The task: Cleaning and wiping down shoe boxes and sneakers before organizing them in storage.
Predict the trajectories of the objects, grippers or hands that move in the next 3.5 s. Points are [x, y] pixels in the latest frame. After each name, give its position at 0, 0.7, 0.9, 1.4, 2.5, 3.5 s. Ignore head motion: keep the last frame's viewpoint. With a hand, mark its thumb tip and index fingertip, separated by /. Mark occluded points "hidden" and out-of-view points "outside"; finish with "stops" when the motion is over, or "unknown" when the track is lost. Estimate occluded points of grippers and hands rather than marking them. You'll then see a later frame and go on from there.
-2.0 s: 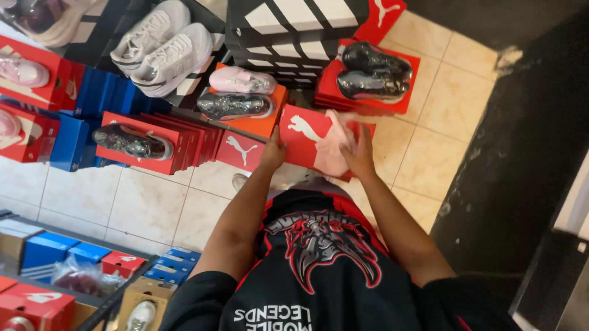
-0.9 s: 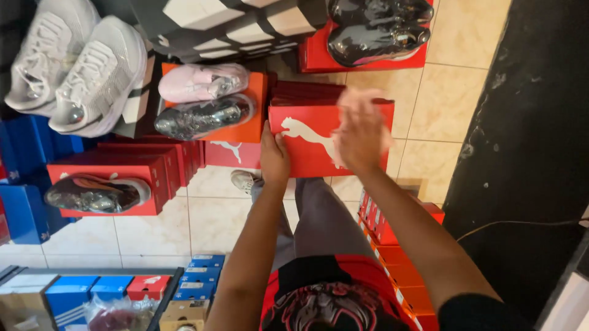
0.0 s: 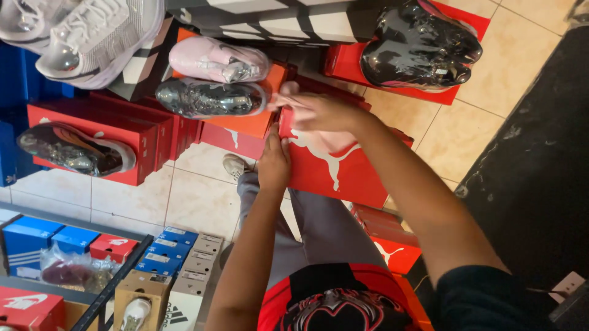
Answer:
pink cloth: [322, 127] [358, 136] [396, 150] [388, 149] [338, 129] [387, 151]
red Puma shoe box with white logo: [339, 158] [338, 152] [338, 155] [339, 157] [334, 155] [344, 143]
left hand: [284, 139]/[275, 123] [285, 140]/[277, 124] [286, 140]/[279, 124] [286, 140]/[279, 124] [284, 136]/[276, 119] [286, 125]/[288, 114]
right hand: [298, 129]/[289, 98] [328, 141]/[322, 108] [366, 151]/[360, 121] [360, 149]/[353, 122] [321, 134]/[316, 113] [361, 137]/[381, 123]

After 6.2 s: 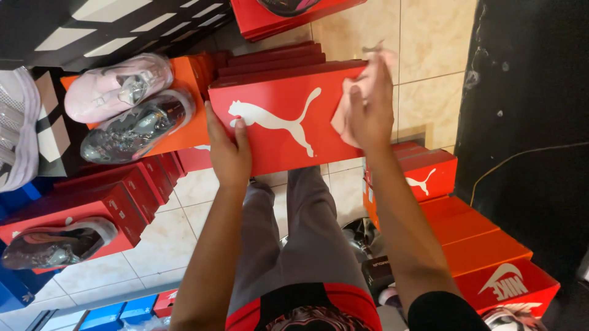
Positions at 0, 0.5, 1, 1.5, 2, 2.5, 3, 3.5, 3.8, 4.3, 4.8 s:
pink cloth: [361, 101] [365, 127] [363, 150] [354, 163] [358, 158] [382, 78] [321, 160] [323, 166] [346, 97] [329, 159] [332, 165]
red Puma shoe box with white logo: [287, 120] [292, 124] [295, 118] [292, 119] [299, 119] [320, 95] [305, 99] stops
left hand: [241, 123]/[205, 106] [256, 123]/[205, 105] [257, 120]/[205, 101] [255, 118]/[202, 102] [256, 119]/[200, 98] [269, 130]/[227, 103] [274, 100]/[252, 73] stops
right hand: [354, 87]/[368, 59] [359, 96]/[374, 72] [359, 129]/[370, 106] [354, 144]/[366, 123] [363, 128]/[371, 112] [398, 56]/[397, 46] [328, 132]/[343, 114] [331, 133]/[346, 115] [355, 71]/[361, 61] [343, 136]/[337, 127] [346, 124]/[325, 112]

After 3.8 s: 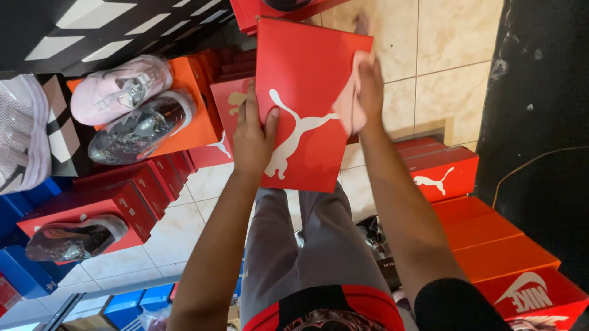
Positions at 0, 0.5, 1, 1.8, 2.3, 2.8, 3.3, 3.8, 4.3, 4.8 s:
pink cloth: [352, 97] [338, 161] [339, 170] [351, 107] [338, 170] [185, 122] [179, 102] [188, 78] [179, 70] [188, 65]
red Puma shoe box with white logo: [308, 106] [308, 100] [308, 105] [303, 99] [306, 99] [209, 133] [209, 125] [208, 119] [213, 117] [215, 121]
left hand: [275, 107]/[251, 81] [276, 102]/[251, 78] [275, 105]/[250, 80] [264, 104]/[240, 79] [264, 106]/[240, 80] [151, 195]/[123, 130] [160, 175]/[119, 117] [156, 181]/[118, 120] stops
right hand: [361, 68]/[368, 56] [352, 137]/[345, 127] [353, 126]/[330, 113] [360, 65]/[330, 55] [353, 139]/[349, 128] [188, 198]/[171, 157] [166, 99]/[142, 50] [179, 69]/[167, 42] [171, 111]/[155, 66] [160, 90]/[144, 50]

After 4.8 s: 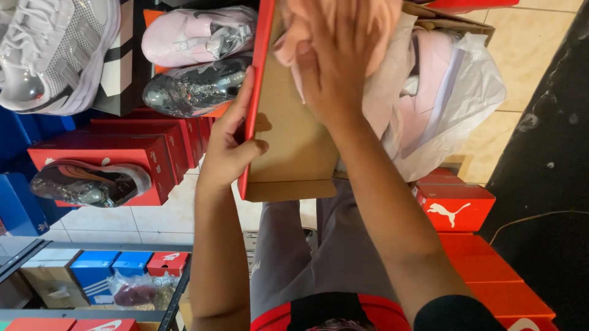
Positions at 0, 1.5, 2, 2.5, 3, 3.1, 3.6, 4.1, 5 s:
pink cloth: [336, 37] [307, 49] [312, 37] [331, 38] [477, 210] [542, 201] [474, 91] [460, 136] [468, 224]
red Puma shoe box with white logo: [352, 101] [349, 103] [352, 100] [355, 104] [404, 125] [400, 129] [358, 121] [339, 133] [398, 172]
left hand: [261, 147]/[251, 71] [257, 145]/[244, 73] [259, 138]/[244, 67] [265, 146]/[255, 77] [345, 192]/[342, 120] [352, 170]/[342, 112] [347, 151]/[323, 109] [322, 156]/[297, 130] [368, 210]/[337, 166]
right hand: [295, 54]/[298, 7] [274, 84]/[283, 25] [282, 69]/[291, 6] [308, 83]/[325, 19] [461, 228]/[451, 192] outside/[562, 153] [512, 84]/[506, 68] [482, 112]/[472, 116] [487, 212]/[480, 205]

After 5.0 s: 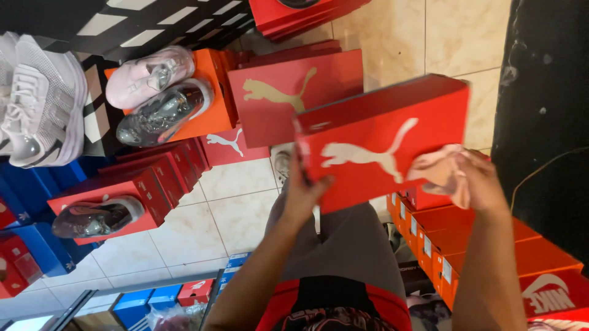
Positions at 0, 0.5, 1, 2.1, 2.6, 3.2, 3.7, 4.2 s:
pink cloth: [444, 173] [504, 189] [508, 156] [475, 141] [475, 139] [468, 152] [343, 187] [309, 152]
red Puma shoe box with white logo: [382, 145] [456, 157] [446, 155] [434, 150] [430, 146] [482, 170] stops
left hand: [331, 175]/[299, 143] [439, 183]/[394, 132] [443, 180]/[409, 144] [423, 132]/[401, 139] [406, 137]/[399, 144] [335, 161]/[332, 159] [269, 187]/[265, 184] [259, 155]/[251, 149]
right hand: [456, 156]/[451, 152] [519, 171]/[511, 166] [515, 140]/[512, 144] [485, 133]/[487, 126] [483, 127]/[489, 121] [495, 139]/[466, 138] [338, 177]/[338, 171] [297, 143]/[312, 130]

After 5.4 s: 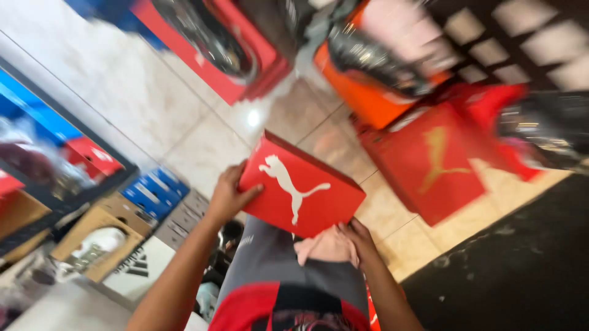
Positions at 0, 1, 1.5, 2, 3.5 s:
pink cloth: [326, 248] [467, 273] [474, 231] [450, 218] [481, 149]
red Puma shoe box with white logo: [299, 188] [435, 195] [446, 208] [428, 201] [442, 214]
left hand: [261, 190]/[249, 165] [373, 172]/[366, 137] [375, 171]/[378, 153] [368, 173]/[374, 153] [406, 173]/[397, 163]
right hand: [339, 225]/[342, 214] [493, 254]/[487, 234] [469, 246]/[505, 227] [422, 212]/[462, 191] [471, 170]/[456, 116]

